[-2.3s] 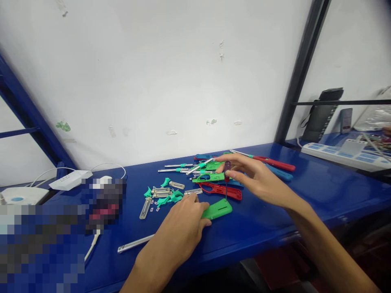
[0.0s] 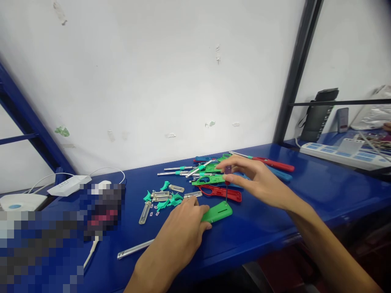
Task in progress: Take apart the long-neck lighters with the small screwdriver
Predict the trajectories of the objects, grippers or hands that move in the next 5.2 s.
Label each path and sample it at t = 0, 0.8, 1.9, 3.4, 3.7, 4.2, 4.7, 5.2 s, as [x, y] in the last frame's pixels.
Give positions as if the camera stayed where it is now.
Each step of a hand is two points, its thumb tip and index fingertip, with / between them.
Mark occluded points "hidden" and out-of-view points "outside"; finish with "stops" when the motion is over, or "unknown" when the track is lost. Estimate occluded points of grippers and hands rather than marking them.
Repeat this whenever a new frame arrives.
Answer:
green long-neck lighter body: [214, 212] [214, 212] [215, 213] [210, 213] [208, 213] [209, 182] [200, 180] [209, 178]
small screwdriver: [227, 181] [254, 181] [266, 184] stops
metal lighter neck with teal collar: [136, 248] [137, 246] [139, 242] [130, 253] [131, 240] hidden hidden hidden
left hand: [210, 222]/[211, 216] [209, 220]/[212, 209] [209, 223]/[211, 210] [196, 224]/[200, 221] [190, 224]/[191, 227] [190, 203]/[193, 196] [188, 194]/[193, 190] [196, 197]/[206, 191]
right hand: [224, 177]/[216, 171] [249, 162]/[250, 159] [226, 201]/[229, 208] [224, 217]/[214, 199] [221, 218]/[221, 207] [219, 174]/[218, 162] [203, 173]/[201, 165] [211, 177]/[204, 162]

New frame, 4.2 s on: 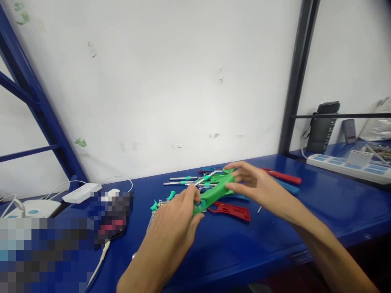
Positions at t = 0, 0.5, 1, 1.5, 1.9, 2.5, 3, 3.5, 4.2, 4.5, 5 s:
green long-neck lighter body: [215, 193] [207, 190] [215, 189] [211, 191] [212, 194] [213, 198] [212, 197] [219, 187] [222, 183] [222, 180] [226, 180]
left hand: [197, 213]/[199, 205] [195, 204]/[200, 200] [202, 207]/[212, 202] [189, 210]/[209, 207] [199, 208]/[212, 205] [199, 216]/[217, 201] [198, 213]/[215, 190] [203, 203]/[201, 188] [196, 198]/[199, 202] [193, 197]/[196, 195] [192, 197]/[194, 207]
right hand: [225, 185]/[223, 173] [210, 183]/[207, 176] [217, 187]/[210, 173] [213, 186]/[209, 177] [217, 185]/[211, 180] [218, 192]/[210, 181] [220, 192]/[212, 179] [230, 179]/[228, 169] [234, 175]/[233, 165] [237, 173]/[237, 164] [241, 173]/[242, 164]

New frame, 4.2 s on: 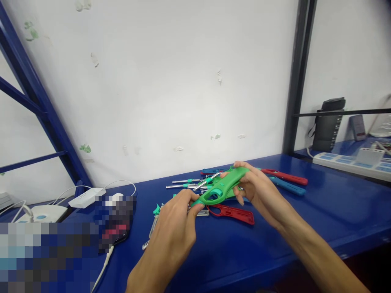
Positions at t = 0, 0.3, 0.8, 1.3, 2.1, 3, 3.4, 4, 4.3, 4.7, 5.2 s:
green long-neck lighter body: [224, 186] [223, 183] [227, 183] [230, 190] [231, 195] [225, 187] [221, 185] [219, 195] [216, 201] [219, 200] [223, 192]
green lighter cover half: hidden hidden hidden hidden hidden hidden hidden hidden hidden [210, 191] [178, 192]
clear lighter fuel tank: hidden hidden hidden hidden hidden hidden hidden hidden hidden [223, 191] [231, 181]
teal lighter trigger: hidden hidden hidden hidden hidden hidden hidden hidden hidden [215, 208] [219, 197]
left hand: [197, 202]/[201, 206] [194, 201]/[198, 198] [193, 200]/[195, 211] [185, 207]/[194, 202] [195, 212]/[199, 223] [192, 216]/[205, 222] [196, 205]/[198, 193] [197, 221]/[203, 225] [192, 225]/[197, 231] [193, 212]/[197, 218] [165, 197]/[168, 202]
right hand: [235, 177]/[235, 167] [238, 175]/[238, 166] [242, 175]/[243, 166] [245, 181]/[247, 175] [245, 187]/[244, 183] [239, 175]/[239, 167] [233, 176]/[234, 166] [227, 179]/[225, 172] [224, 188]/[219, 178] [227, 187]/[222, 173] [234, 182]/[228, 166]

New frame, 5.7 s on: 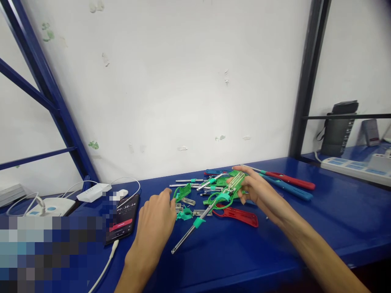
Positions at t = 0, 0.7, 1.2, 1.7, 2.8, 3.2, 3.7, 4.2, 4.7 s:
green long-neck lighter body: [227, 193] [235, 188] [226, 186] [226, 187] [217, 193] [212, 193] [212, 191] [212, 195] [209, 202]
green lighter cover half: [181, 192] [216, 187] [220, 186] stops
metal lighter neck with teal collar: [191, 230] [204, 221] [198, 196] [198, 199] [140, 232] [137, 233] [137, 239] hidden hidden
clear lighter fuel tank: [236, 182] [244, 176] [236, 178] [235, 179] [226, 185] [219, 188] [217, 189] [216, 191] [205, 201]
teal lighter trigger: [223, 197] [231, 192] [220, 187] [217, 192] [202, 199] hidden hidden hidden hidden
left hand: [171, 199]/[171, 195] [200, 194]/[206, 188] [199, 197]/[204, 191] [200, 200]/[205, 198] [192, 199]/[192, 204] [182, 200]/[182, 205] [185, 193]/[184, 200] [183, 187]/[182, 199] [185, 186]/[188, 195]
right hand: [239, 183]/[233, 169] [247, 177]/[240, 165] [242, 178]/[240, 168] [237, 182]/[235, 170] [227, 185]/[226, 180] [218, 188]/[217, 186] [218, 188]/[214, 185] [217, 189]/[213, 186] [208, 201]/[205, 196]

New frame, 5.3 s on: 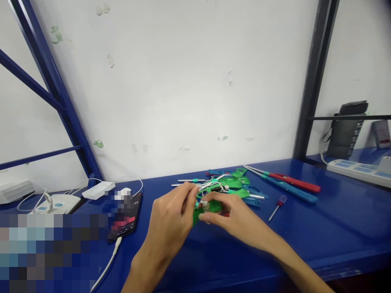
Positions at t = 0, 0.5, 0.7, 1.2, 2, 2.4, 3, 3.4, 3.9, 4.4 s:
green long-neck lighter body: [206, 211] [200, 215] [202, 213] [208, 219] [215, 229] stops
metal lighter neck with teal collar: hidden hidden hidden hidden [146, 242] [151, 240] [157, 236] [161, 234] stops
clear lighter fuel tank: [205, 205] [206, 202] [208, 202] [214, 202] [217, 210] [217, 206] [214, 207] [216, 207] [214, 208] [213, 213]
left hand: [193, 190]/[198, 196] [182, 186]/[188, 190] [183, 186]/[189, 192] [170, 181]/[173, 188] [193, 205]/[192, 210] [202, 215]/[199, 215] [211, 204]/[216, 207] [211, 203]/[218, 207] [193, 196]/[197, 199] [164, 200]/[168, 206]
right hand: [200, 217]/[199, 210] [203, 207]/[207, 218] [204, 210]/[211, 223] [213, 207]/[217, 218] [218, 216]/[227, 227] [215, 211]/[221, 218] [215, 211]/[216, 220] [217, 209]/[215, 217] [213, 209]/[218, 220] [216, 217]/[218, 226]

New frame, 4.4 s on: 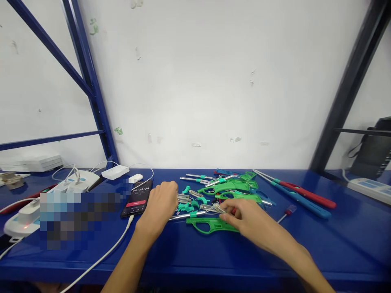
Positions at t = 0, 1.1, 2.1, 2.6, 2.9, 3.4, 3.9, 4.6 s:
green long-neck lighter body: [213, 225] [213, 225] [224, 224] [235, 196] [242, 196] [242, 196] [242, 196] hidden
metal lighter neck with teal collar: [186, 216] [195, 197] [223, 182] [223, 182] hidden hidden hidden hidden
clear lighter fuel tank: [219, 208] [218, 196] hidden hidden hidden hidden hidden hidden
blue long-neck lighter: [302, 201] [302, 201] [302, 201] [302, 201] [302, 201] [296, 194] [300, 179] [213, 192]
left hand: [174, 190]/[176, 196] [186, 197]/[189, 202] [213, 234]/[208, 221] [211, 198]/[214, 184] [212, 203]/[216, 201] [211, 211]/[215, 211] [211, 208]/[215, 211] [212, 178]/[211, 184]
right hand: [222, 213]/[222, 221] [216, 206]/[211, 192] [229, 211]/[224, 201] [241, 189]/[240, 174] [279, 184]/[278, 187] [305, 202]/[309, 205] [341, 194]/[323, 188] [227, 200]/[216, 207]

